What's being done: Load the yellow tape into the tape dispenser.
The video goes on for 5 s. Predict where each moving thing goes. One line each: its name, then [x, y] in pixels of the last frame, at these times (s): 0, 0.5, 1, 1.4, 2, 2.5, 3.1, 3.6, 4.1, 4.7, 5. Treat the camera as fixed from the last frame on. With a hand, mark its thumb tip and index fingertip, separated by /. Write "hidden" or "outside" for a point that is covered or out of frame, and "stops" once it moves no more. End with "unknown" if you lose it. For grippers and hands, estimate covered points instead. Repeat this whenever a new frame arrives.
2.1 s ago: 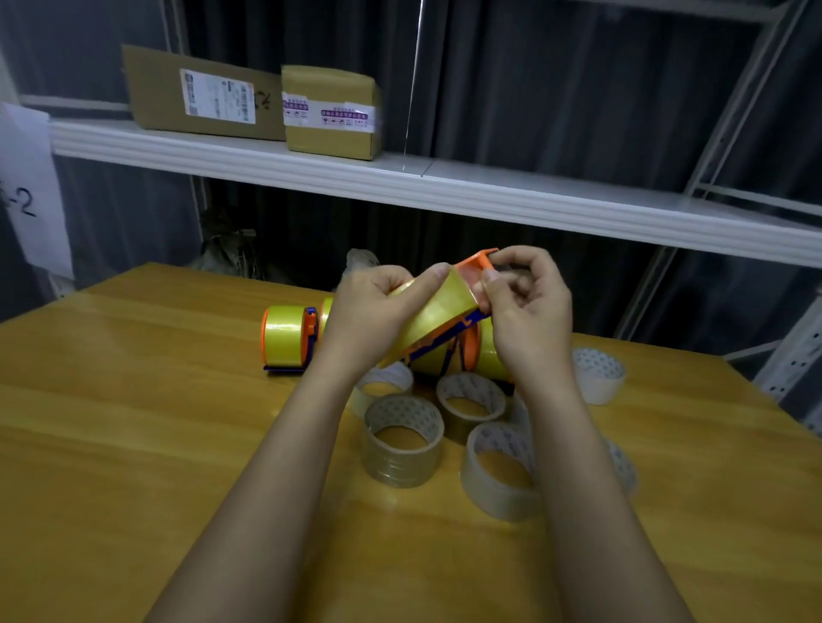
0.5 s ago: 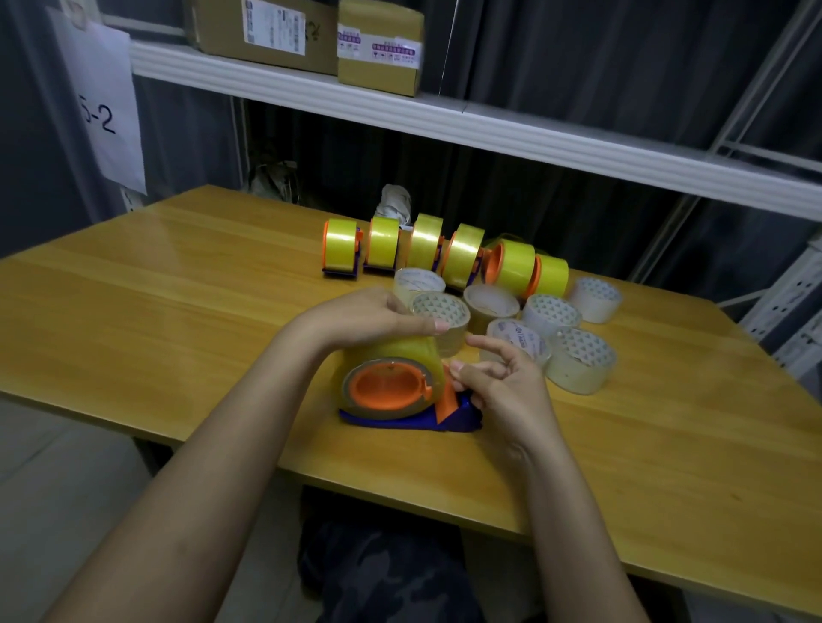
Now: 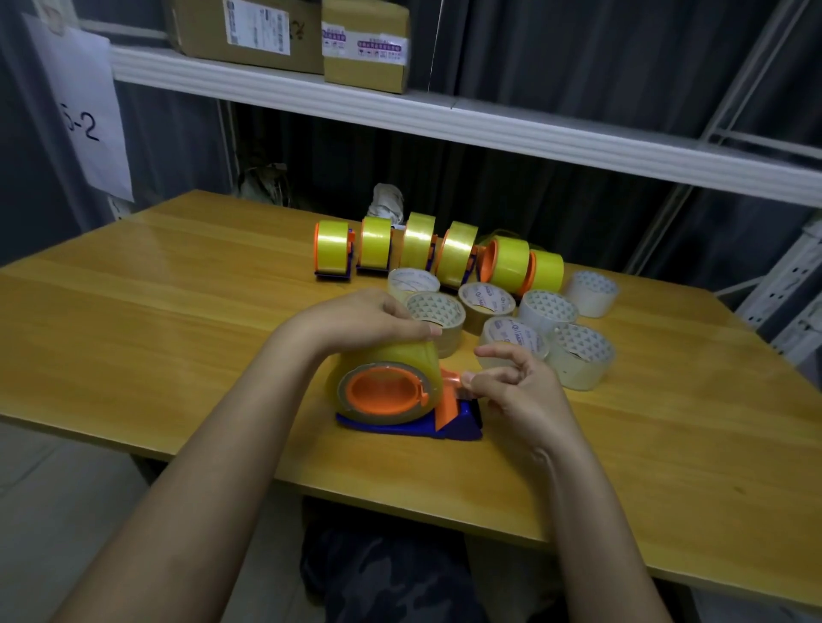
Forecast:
left hand: [447, 327]/[426, 351] [448, 327]/[424, 357] [448, 320]/[426, 348] [450, 320]/[423, 352] [451, 324]/[407, 355] [446, 323]/[422, 360] [442, 321]/[423, 357] [446, 321]/[433, 350] [442, 320]/[431, 348] [438, 314]/[406, 358] [447, 320]/[431, 352]
right hand: [460, 375]/[472, 350] [470, 377]/[483, 350] [470, 397]/[475, 392] [473, 405]/[481, 391] [473, 402]/[483, 382] [472, 387]/[478, 383] [515, 366]/[506, 377] [481, 373]/[482, 398] [469, 376]/[473, 387] [468, 370]/[479, 381] [461, 364]/[480, 360]

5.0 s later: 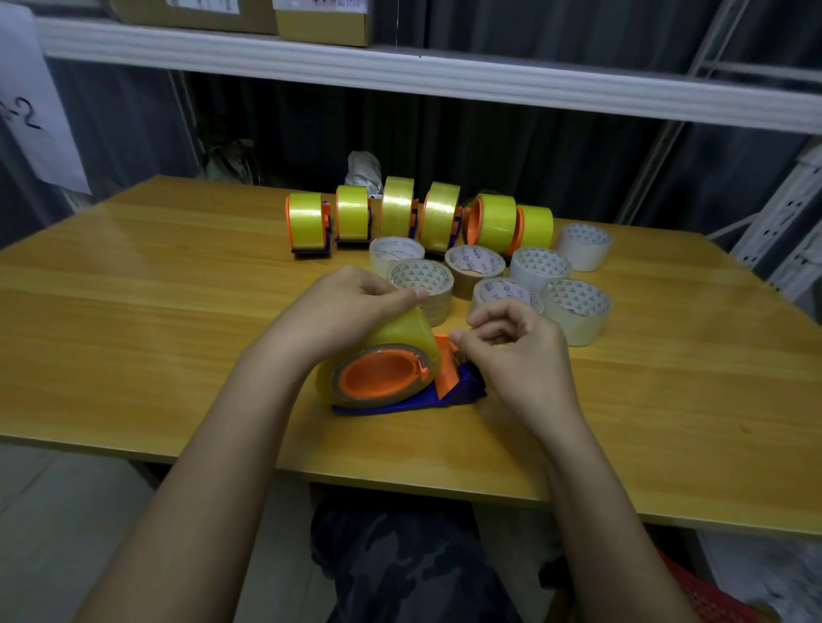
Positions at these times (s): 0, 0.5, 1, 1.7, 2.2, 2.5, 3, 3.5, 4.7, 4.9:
orange and blue tape dispenser with yellow tape: [392, 365] [392, 363] [397, 349] [407, 349] [400, 352] [401, 352] [403, 352] [403, 349] [398, 352] [399, 343]
left hand: [432, 283]/[418, 320] [448, 311]/[411, 320] [431, 319]/[417, 301] [438, 331]/[417, 327] [437, 330]/[417, 343] [438, 330]/[420, 343] [445, 334]/[412, 354] [439, 329]/[420, 338] [445, 312]/[419, 307] [437, 323]/[408, 337]
right hand: [452, 330]/[471, 324] [456, 319]/[486, 273] [465, 287]/[458, 279] [496, 294]/[485, 311] [451, 310]/[449, 361] [447, 302]/[443, 335] [467, 309]/[455, 306] [463, 303]/[443, 357] [437, 293]/[434, 305] [472, 289]/[475, 304]

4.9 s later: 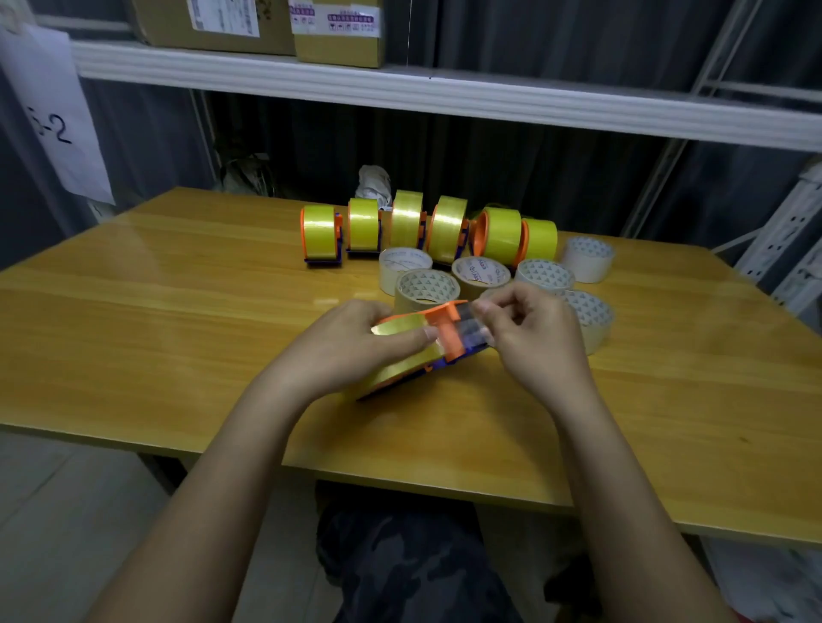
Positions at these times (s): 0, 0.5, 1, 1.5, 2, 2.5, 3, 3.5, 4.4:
left hand: [443, 330]/[416, 342] [437, 317]/[405, 306] [435, 315]/[395, 294] [436, 327]/[399, 307] [434, 331]/[423, 348] [428, 326]/[411, 350] [420, 327]/[409, 334] [415, 334]/[399, 338] [430, 325]/[401, 327]
right hand: [477, 298]/[480, 313] [494, 310]/[499, 333] [493, 329]/[498, 345] [486, 314]/[495, 329] [472, 294]/[478, 310] [483, 300]/[478, 304] [487, 310]/[482, 321] [487, 301]/[485, 309] [487, 296]/[482, 305]

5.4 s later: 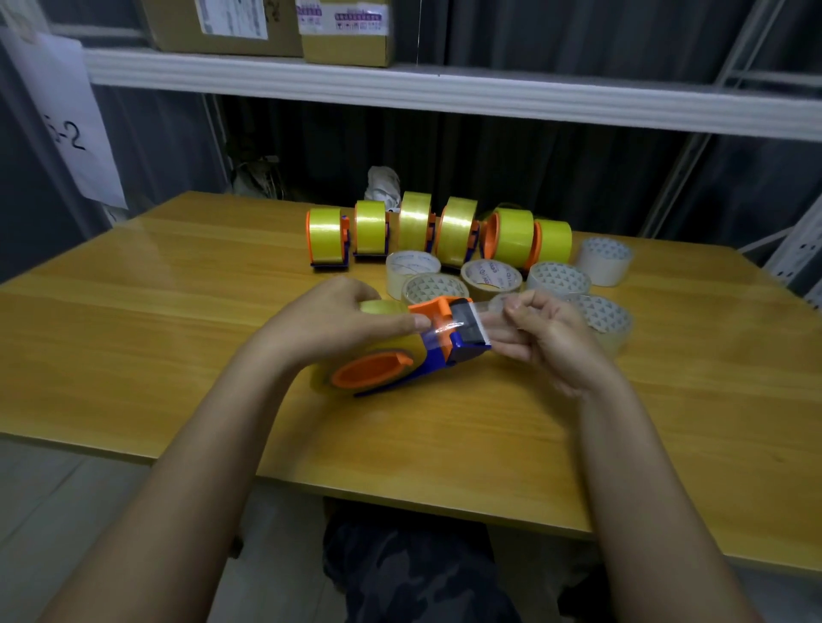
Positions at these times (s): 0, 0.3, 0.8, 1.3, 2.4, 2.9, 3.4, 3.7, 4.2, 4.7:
orange and blue tape dispenser with yellow tape: [396, 344] [392, 340] [406, 336] [402, 338] [405, 341] [396, 344] [383, 336] [392, 289] [395, 297] [411, 305]
left hand: [437, 319]/[395, 310] [415, 324]/[396, 319] [434, 324]/[390, 332] [424, 323]/[389, 335] [415, 322]/[392, 327] [405, 319]/[372, 323] [391, 307]/[361, 332] [386, 275]/[369, 298] [386, 289]/[372, 315] [400, 296]/[383, 322]
right hand: [501, 299]/[500, 305] [506, 306]/[506, 311] [518, 285]/[515, 295] [513, 290]/[512, 299] [533, 278]/[535, 290] [528, 291]/[545, 291] [587, 270]/[587, 278] [498, 269]/[489, 261] [515, 255]/[500, 249] [504, 254]/[483, 263]

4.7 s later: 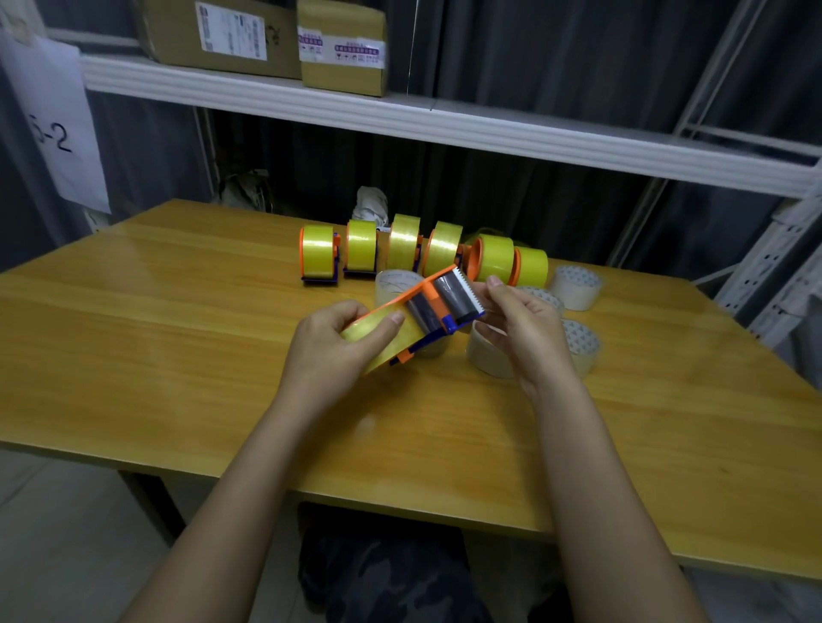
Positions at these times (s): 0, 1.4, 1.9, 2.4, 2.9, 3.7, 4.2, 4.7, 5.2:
orange and blue tape dispenser with yellow tape: [403, 322] [410, 340] [400, 345] [402, 336] [407, 332] [405, 327] [403, 331] [401, 345] [400, 351]
left hand: [395, 314]/[378, 338] [400, 330]/[385, 354] [398, 324]/[383, 345] [393, 320]/[387, 341] [402, 318]/[393, 338] [398, 311]/[389, 324] [381, 306]/[389, 319] [379, 297]/[399, 314] [379, 293]/[394, 317]
right hand: [490, 279]/[470, 286] [510, 280]/[513, 262] [495, 285]/[500, 268] [491, 271]/[500, 251] [488, 275]/[488, 259] [476, 266]/[470, 258] [498, 254]/[479, 254] [485, 264]/[487, 232] [484, 268]/[484, 247]

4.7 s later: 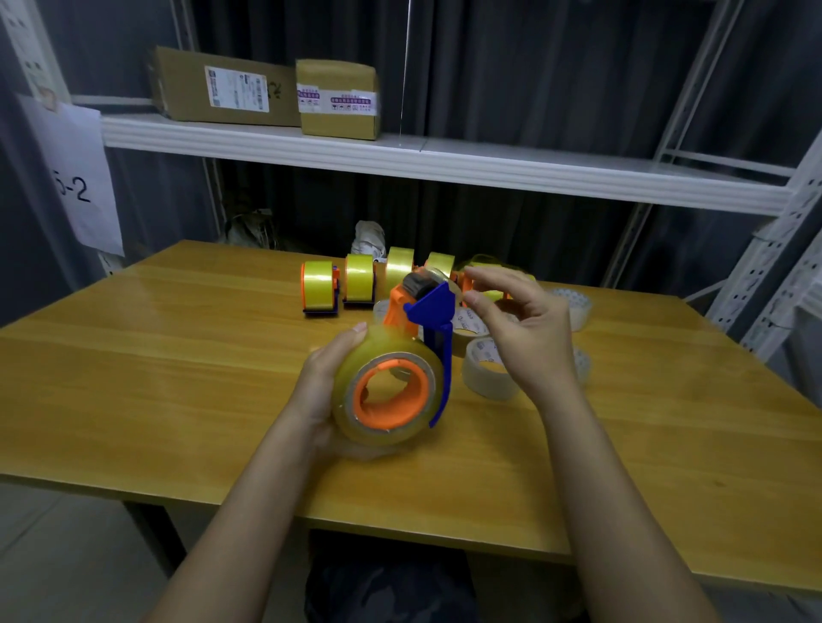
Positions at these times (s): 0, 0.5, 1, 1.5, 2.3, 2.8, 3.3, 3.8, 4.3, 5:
orange and blue tape dispenser with yellow tape: [394, 371] [394, 377] [395, 374] [400, 356] [406, 355] [369, 308] [324, 295] [279, 276] [243, 267] [271, 290]
left hand: [372, 328]/[391, 342] [372, 324]/[387, 345] [376, 318]/[384, 345] [373, 303]/[396, 322] [381, 306]/[400, 328] [328, 263]/[357, 284] [294, 247]/[333, 268] [259, 233]/[271, 252] [225, 223]/[239, 252] [271, 236]/[245, 233]
right hand: [469, 294]/[469, 264] [467, 297]/[466, 279] [464, 294]/[464, 281] [449, 332]/[456, 274] [448, 309]/[462, 266] [426, 333]/[435, 297] [306, 336]/[362, 277] [268, 277]/[289, 276] [287, 234]/[286, 240] [331, 255]/[322, 252]

